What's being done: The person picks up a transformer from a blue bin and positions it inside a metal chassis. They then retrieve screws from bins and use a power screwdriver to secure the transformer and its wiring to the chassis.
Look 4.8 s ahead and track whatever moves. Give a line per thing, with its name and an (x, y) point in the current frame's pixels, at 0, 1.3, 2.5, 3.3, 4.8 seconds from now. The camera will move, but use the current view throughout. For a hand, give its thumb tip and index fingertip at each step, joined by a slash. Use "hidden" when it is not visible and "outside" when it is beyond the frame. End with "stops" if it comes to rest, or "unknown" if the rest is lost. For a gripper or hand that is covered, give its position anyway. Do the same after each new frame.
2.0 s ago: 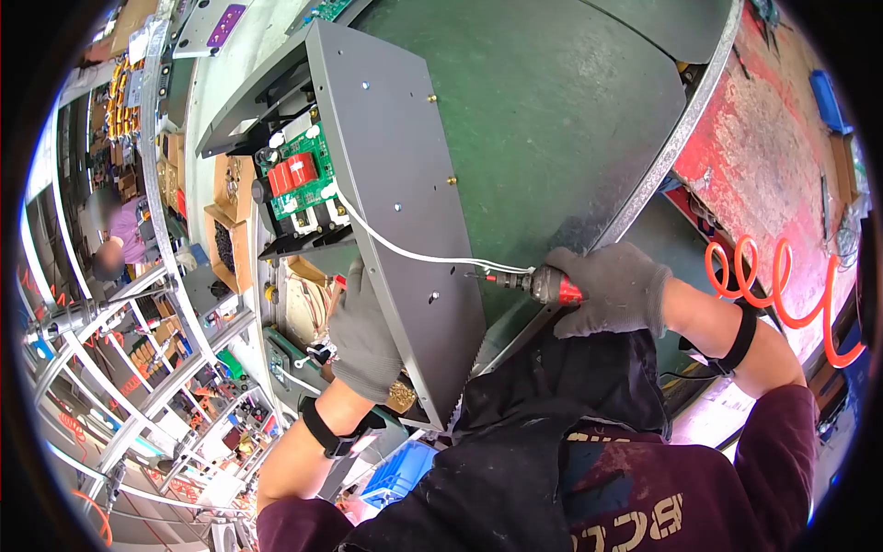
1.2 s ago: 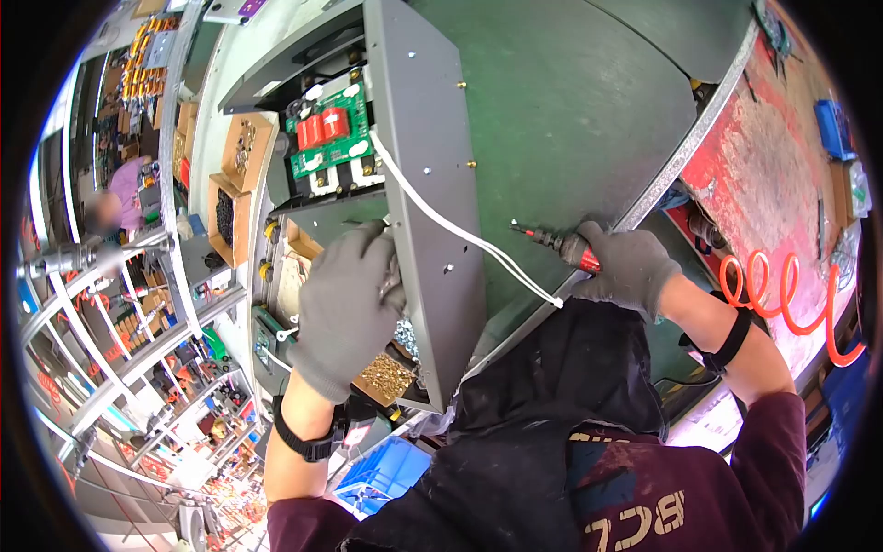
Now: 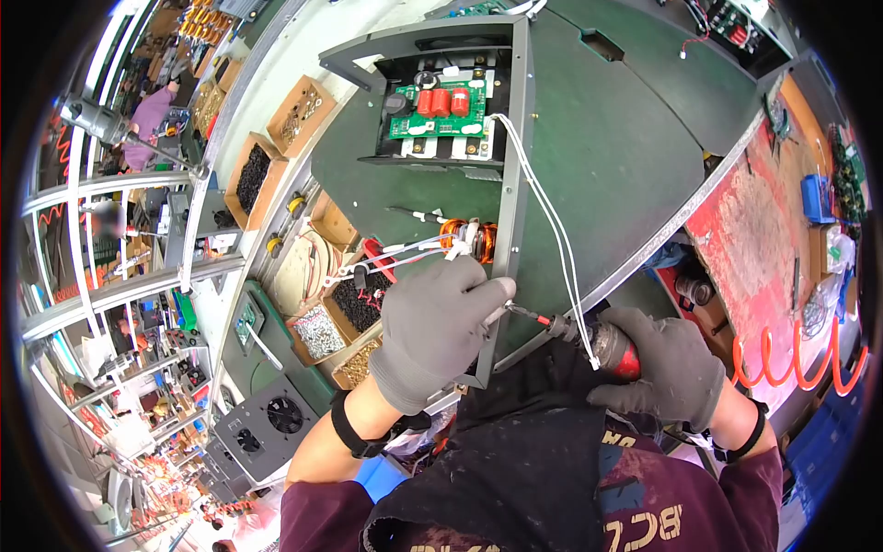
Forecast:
dark gray metal chassis: (476, 186) (494, 172) (459, 168) (454, 143) (432, 205)
red pneumatic screwdriver: (617, 353) (598, 267) hidden hidden hidden
silver pneumatic wrench with long socket shaft: (99, 121) (99, 121) (99, 121) (91, 215) (502, 147)
left hand: (499, 311)/(506, 286) (481, 253)/(488, 222) (432, 328)/(467, 309) (460, 337)/(476, 338) (412, 324)/(449, 336)
right hand: (598, 397)/(609, 317) (600, 285)/(599, 250) (710, 112)/(713, 81) unknown

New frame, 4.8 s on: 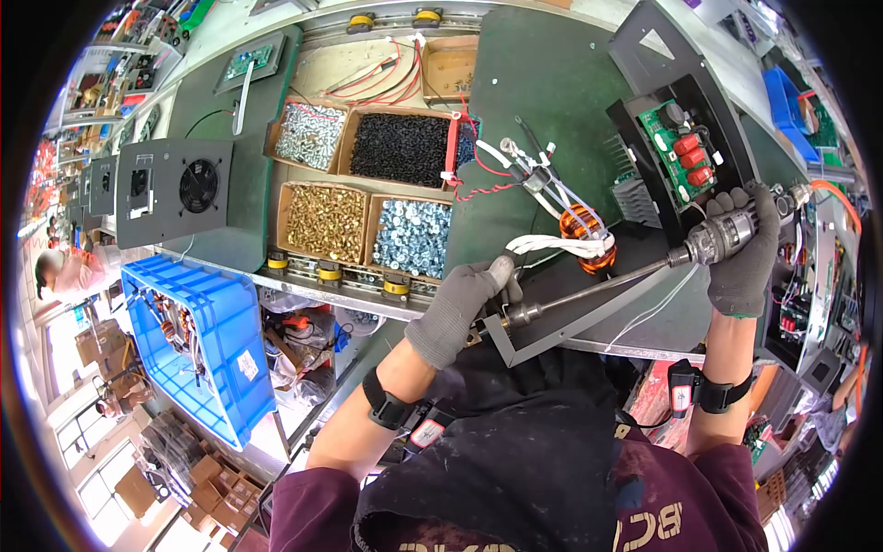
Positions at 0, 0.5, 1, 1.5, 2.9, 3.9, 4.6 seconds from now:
dark gray metal chassis: (655, 221) (658, 225) (692, 187) (678, 180) (636, 213) (704, 220) (704, 220)
silver pneumatic wrench with long socket shaft: (704, 244) (707, 240) hidden hidden outside stops
left hand: (508, 258)/(519, 296) (508, 258)/(518, 297) (504, 313)/(518, 288) (514, 341)/(515, 302) (474, 234)/(465, 216) (390, 235)/(390, 206) (334, 222)/(332, 215)

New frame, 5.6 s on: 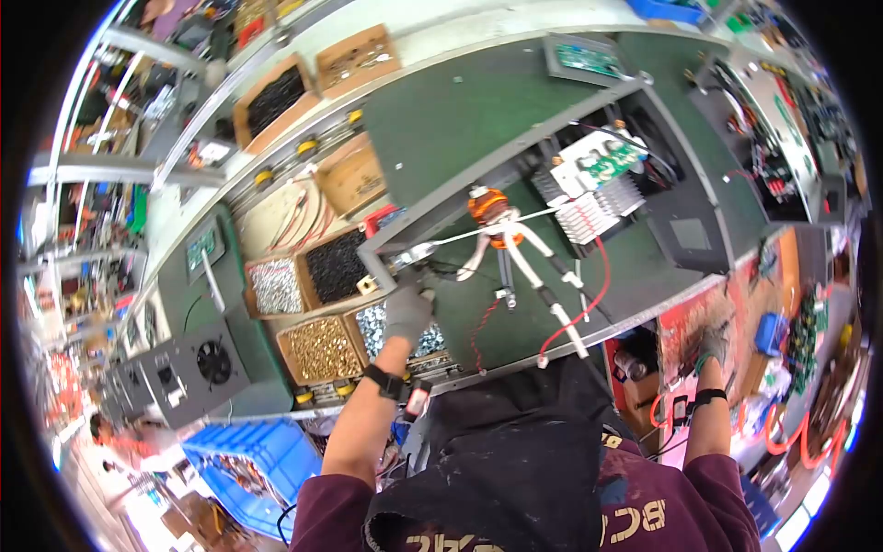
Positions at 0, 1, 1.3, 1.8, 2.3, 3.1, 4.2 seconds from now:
red pneumatic screwdriver: hidden (720, 338) (856, 346) (836, 284) (819, 212) (784, 178) (727, 134)
left hand: (428, 292)/(423, 286) (390, 315)/(383, 310) (407, 331)/(403, 327) (638, 227)/(650, 229) (663, 185)/(665, 210) (704, 273)/(696, 262) (598, 165)/(591, 167)
right hand: (706, 329)/(712, 341) (733, 319)/(719, 330) (857, 348)/(852, 295) (840, 292)/(827, 211) (813, 204)/(800, 161) (801, 163)/(784, 140) (700, 116)/(704, 89)

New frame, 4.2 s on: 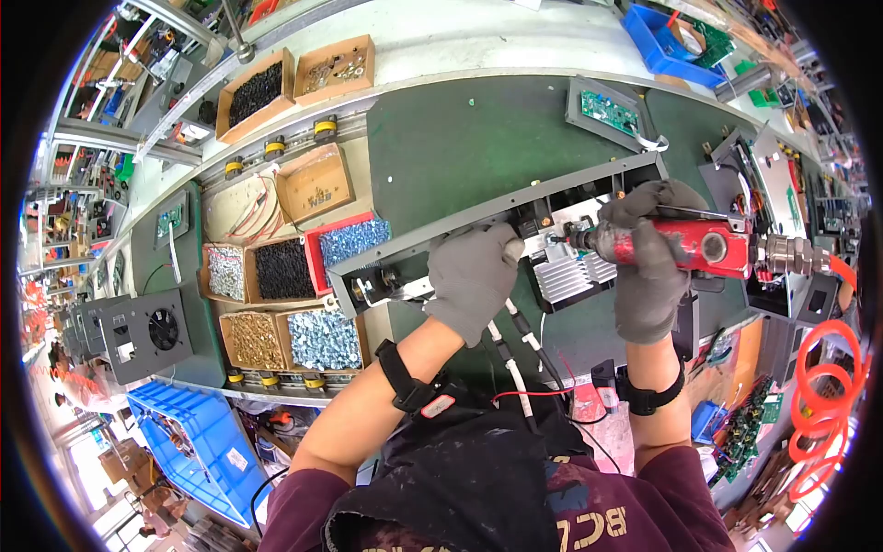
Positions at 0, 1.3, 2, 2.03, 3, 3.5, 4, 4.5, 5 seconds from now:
red pneumatic screwdriver: (669, 247) (617, 224) (486, 455) (486, 461) (364, 490) outside outside (649, 539) (666, 515)
red wire with white connector: (545, 393) (545, 393) (545, 393) (545, 393) (545, 393) (545, 393) (545, 393) (545, 393) (523, 375)
left hand: (516, 241)/(509, 240) (306, 330)/(308, 326) (333, 298)/(333, 295) (331, 291)/(331, 287) (304, 295)/(324, 305) (372, 379)/(395, 393) (426, 378)/(443, 397) (494, 344)/(505, 374) (511, 334)/(528, 362)
right hand: (638, 220)/(660, 184) (584, 226)/(596, 169) (458, 491)/(540, 406) (456, 498)/(543, 416) (339, 540)/(428, 473) outside/(429, 526) outside/(541, 543) outside/(671, 497) (614, 538)/(686, 483)

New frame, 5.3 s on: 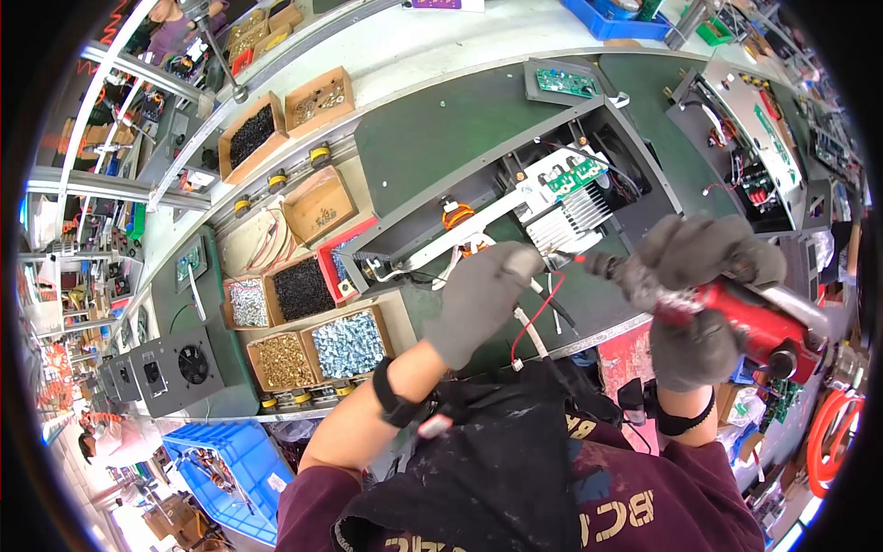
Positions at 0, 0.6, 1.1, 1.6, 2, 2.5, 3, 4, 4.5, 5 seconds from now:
red pneumatic screwdriver: (711, 306) (758, 243) (587, 199) (485, 201) (481, 229) (496, 260) (479, 247) hidden hidden (649, 393)
silver pneumatic wrench with long socket shaft: (207, 25) (207, 25) (207, 25) (207, 25) (207, 25) (207, 25) (207, 25) (207, 25) outside (559, 66)
red wire with white connector: (538, 312) (247, 339) (436, 291) (434, 272) (436, 275) (446, 291) (444, 348) (445, 314) stops
left hand: (533, 259)/(533, 268) (126, 389)/(125, 347) (425, 302)/(432, 300) (420, 283)/(433, 286) (424, 281)/(437, 288) (432, 282)/(444, 286) (434, 277)/(450, 281) (394, 310)/(397, 299) (323, 322)/(332, 312) (380, 306)/(339, 250)
right hand: (705, 335)/(723, 264) (783, 261)/(761, 190) (509, 207)/(514, 138) (402, 232)/(407, 178) (375, 266)/(368, 232) (403, 285)/(382, 245) (399, 286)/(382, 229) (602, 250)/(607, 209) (164, 2)/outside outside

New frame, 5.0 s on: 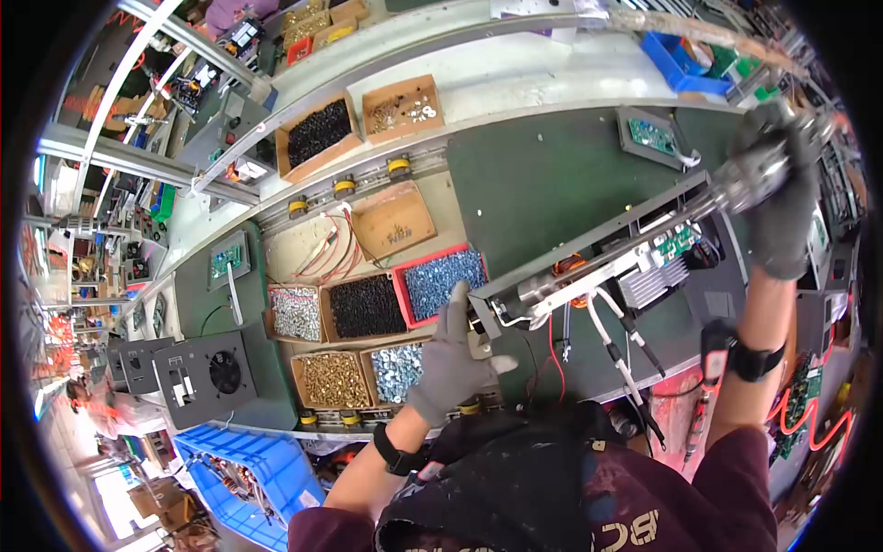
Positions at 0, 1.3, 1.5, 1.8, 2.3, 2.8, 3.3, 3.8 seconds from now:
dark gray metal chassis: (618, 262) (605, 263) (612, 267) (627, 269) (623, 267) (598, 240) (592, 272) (536, 319)
silver pneumatic wrench with long socket shaft: (738, 186) (654, 235) (698, 144) hidden outside stops
left hand: (505, 351)/(462, 288) (498, 337)/(465, 283) (499, 336)/(468, 286) (502, 340)/(469, 289) (500, 335)/(469, 283) (452, 249)/(413, 198) (440, 338)/(421, 312) (485, 345)/(483, 338)
right hand: (777, 127)/(762, 101) (694, 182)/(685, 185) (732, 58)/(702, 44) unknown

